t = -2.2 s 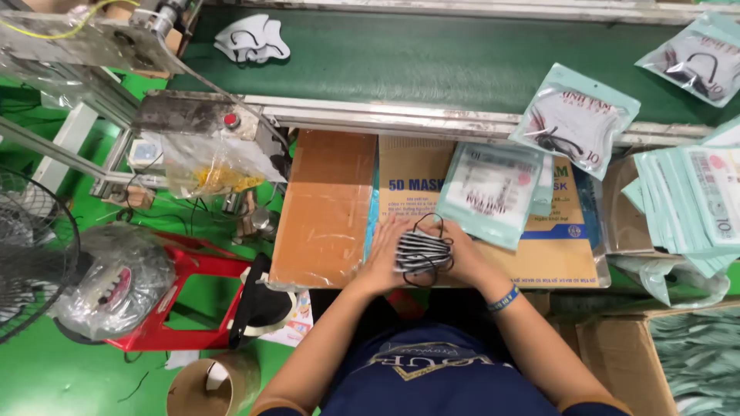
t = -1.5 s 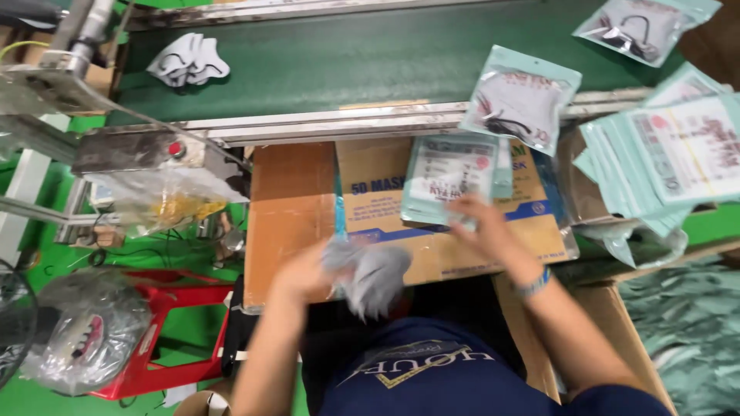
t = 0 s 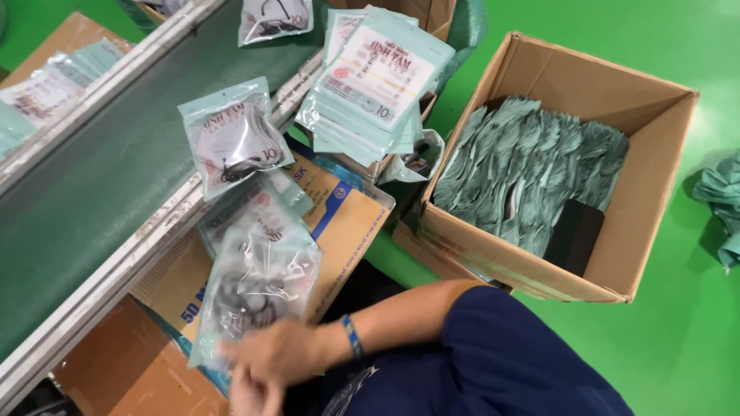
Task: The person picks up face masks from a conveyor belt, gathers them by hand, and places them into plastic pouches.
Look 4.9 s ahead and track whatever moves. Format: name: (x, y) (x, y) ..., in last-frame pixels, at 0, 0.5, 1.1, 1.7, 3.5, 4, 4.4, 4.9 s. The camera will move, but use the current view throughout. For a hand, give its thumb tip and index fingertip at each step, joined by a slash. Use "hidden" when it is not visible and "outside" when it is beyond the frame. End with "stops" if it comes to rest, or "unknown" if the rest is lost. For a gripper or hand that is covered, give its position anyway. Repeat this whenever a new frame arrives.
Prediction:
stack of grey face masks: (249, 306) (332, 352) (329, 368) hidden hidden hidden hidden hidden
mint plastic pouch: (257, 295) (325, 354) (322, 367) hidden hidden hidden hidden hidden
black smartphone: (573, 237) (573, 237) (573, 237) (563, 220) hidden hidden hidden (157, 366)
filled mint mask pouch: hidden hidden hidden hidden (459, 135) (481, 130) (610, 71) (507, 157)
left hand: (245, 366)/(257, 355) (282, 368)/(273, 364) (301, 361)/(298, 359) (299, 291)/(294, 272) unknown
right hand: (254, 373)/(245, 357) (292, 362)/(287, 347) (331, 318)/(327, 317) (537, 219)/(559, 228) (444, 137)/(454, 148) (476, 131)/(484, 136) (603, 95)/(613, 92) (511, 144)/(515, 131)

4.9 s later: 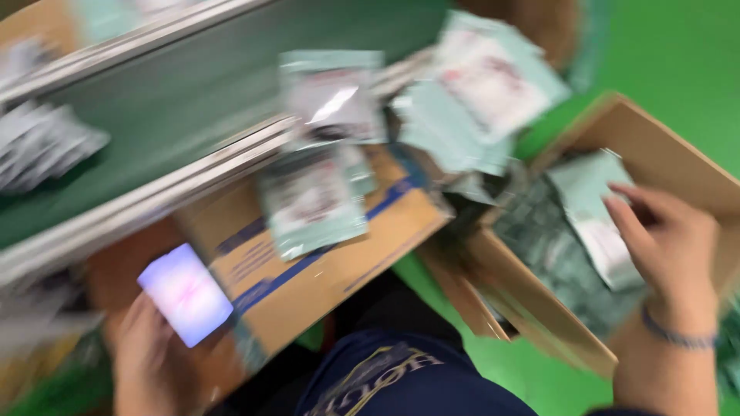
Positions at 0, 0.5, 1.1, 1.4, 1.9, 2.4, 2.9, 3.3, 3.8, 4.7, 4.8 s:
black smartphone: (185, 295) (166, 312) (189, 305) stops
stack of grey face masks: (44, 144) (44, 144) (82, 158) (85, 142) (283, 166) (356, 221) (381, 287) (374, 262) (358, 269) (361, 267) (349, 255)
left hand: (154, 296)/(164, 283) (193, 296)/(139, 257) (108, 209)/(49, 183) (88, 160)/(70, 136) (267, 221)/(230, 197) (310, 315)/(228, 278) (337, 340)/(309, 282) (340, 325)/(276, 269) (338, 318)/(299, 280) (332, 304)/(299, 274) (333, 305)/(304, 271)

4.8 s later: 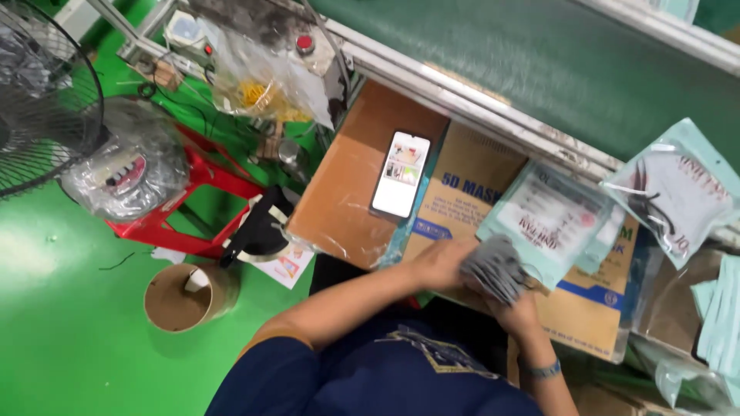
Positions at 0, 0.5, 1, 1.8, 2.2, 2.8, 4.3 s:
stack of grey face masks: (495, 269) (465, 335) (493, 315) (506, 279) (538, 283) (509, 323) hidden
mint plastic pouch: (543, 221) (543, 221) (555, 222) (563, 269) (524, 255) (489, 263) hidden
left hand: (481, 295)/(490, 250) (454, 322)/(473, 308) (497, 323)/(515, 290) (509, 276)/(508, 262) (513, 288)/(521, 286) (481, 265)/(487, 245) (423, 210)/(386, 158)
right hand: (489, 295)/(501, 266) (526, 294)/(528, 283) (542, 264)/(549, 257) (515, 283)/(532, 249) (496, 307)/(515, 271) (516, 305)/(514, 288) unknown

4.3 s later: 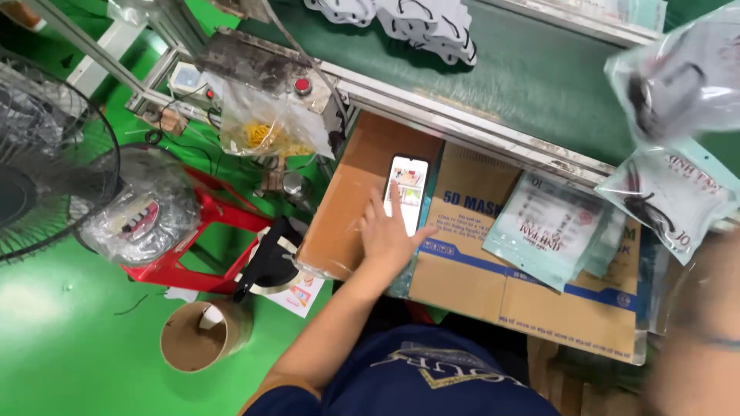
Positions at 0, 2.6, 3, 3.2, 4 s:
stack of grey face masks: (428, 28) outside (513, 211) (496, 253) (468, 248)
left hand: (431, 226)/(390, 179) (452, 20)/outside (475, 250)/(473, 168) (463, 275)/(480, 222) (445, 266)/(451, 226)

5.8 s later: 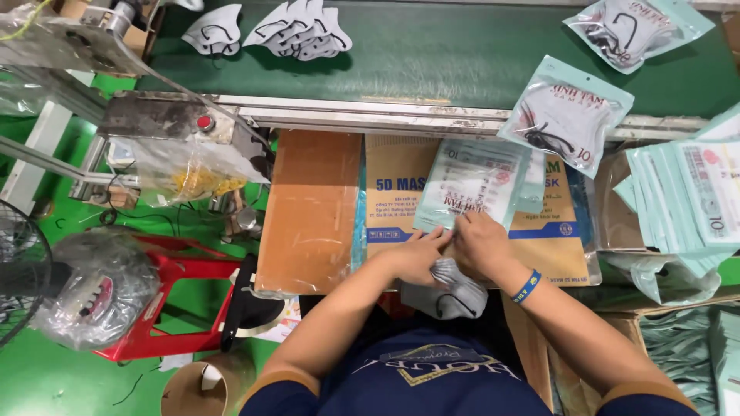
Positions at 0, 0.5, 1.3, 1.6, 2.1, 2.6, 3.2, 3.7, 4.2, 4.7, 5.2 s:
stack of grey face masks: (446, 291) (440, 285) (423, 222) (432, 250) (450, 315) (429, 312) (633, 64) stops
mint plastic pouch: (472, 187) (458, 185) (449, 205) (430, 247) (452, 306) (429, 305) (623, 68) stops
stack of grey face masks: (298, 31) (298, 31) (298, 31) (298, 31) (298, 31) (298, 31) (298, 31) outside (419, 196) (394, 254) (391, 232)
left hand: (446, 292)/(449, 257) (442, 284)/(447, 261) (406, 237)/(413, 221) (423, 260)/(434, 248) (428, 302)/(426, 287) (399, 289)/(402, 280) (362, 50)/(355, 1) (330, 17)/outside (398, 231)/(378, 146) (394, 261)/(386, 221) (391, 265)/(380, 211)
right hand: (460, 236)/(460, 224) (449, 209)/(438, 200) (417, 257)/(418, 218) (412, 315)/(392, 279) (451, 288)/(445, 280) (460, 267)/(454, 260) (566, 192)/(565, 185) (489, 195)/(490, 188) (437, 220)/(440, 196) (403, 261)/(404, 207) (399, 267)/(400, 214)

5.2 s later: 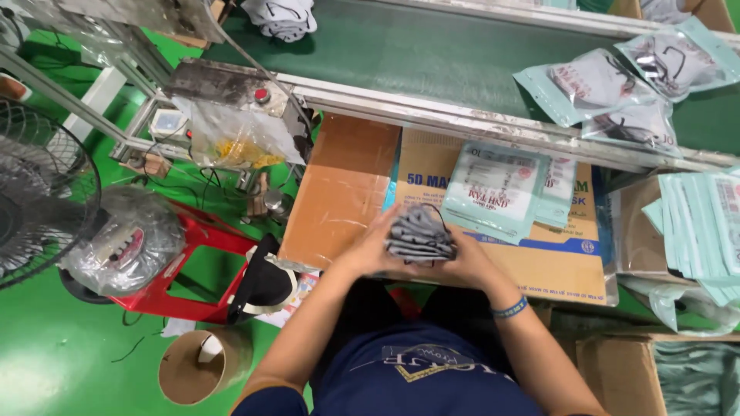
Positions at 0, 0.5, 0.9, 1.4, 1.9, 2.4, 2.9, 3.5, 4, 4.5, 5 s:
stack of grey face masks: (420, 235) (443, 238) (426, 263) (484, 285) (443, 248) (472, 235) (480, 315) (477, 320) (576, 83) (539, 59) (539, 59)
mint plastic pouch: (495, 191) (495, 191) (495, 191) (498, 190) (516, 236) (471, 232) (479, 310) (475, 316) (564, 82) (533, 62) (533, 62)
stack of grey face masks: (280, 17) (280, 17) (280, 17) (280, 17) (280, 17) (280, 17) (280, 17) (280, 17) (280, 17) (340, 31) (453, 137)
left hand: (411, 271)/(407, 217) (427, 280)/(425, 229) (419, 265)/(431, 235) (477, 286)/(489, 243) (434, 250)/(436, 233) (441, 249)/(455, 245) (459, 305)/(457, 294) (460, 296)/(454, 286) (479, 85)/(472, 57) (356, 46)/(365, 29) (447, 164)/(430, 113)
right hand: (420, 273)/(426, 222) (431, 274)/(435, 250) (493, 236)/(491, 230) (495, 220)/(490, 208) (479, 229)/(472, 220) (435, 278)/(432, 240) (484, 299)/(477, 291) (502, 283)/(496, 275) (686, 209)/(688, 182) unknown

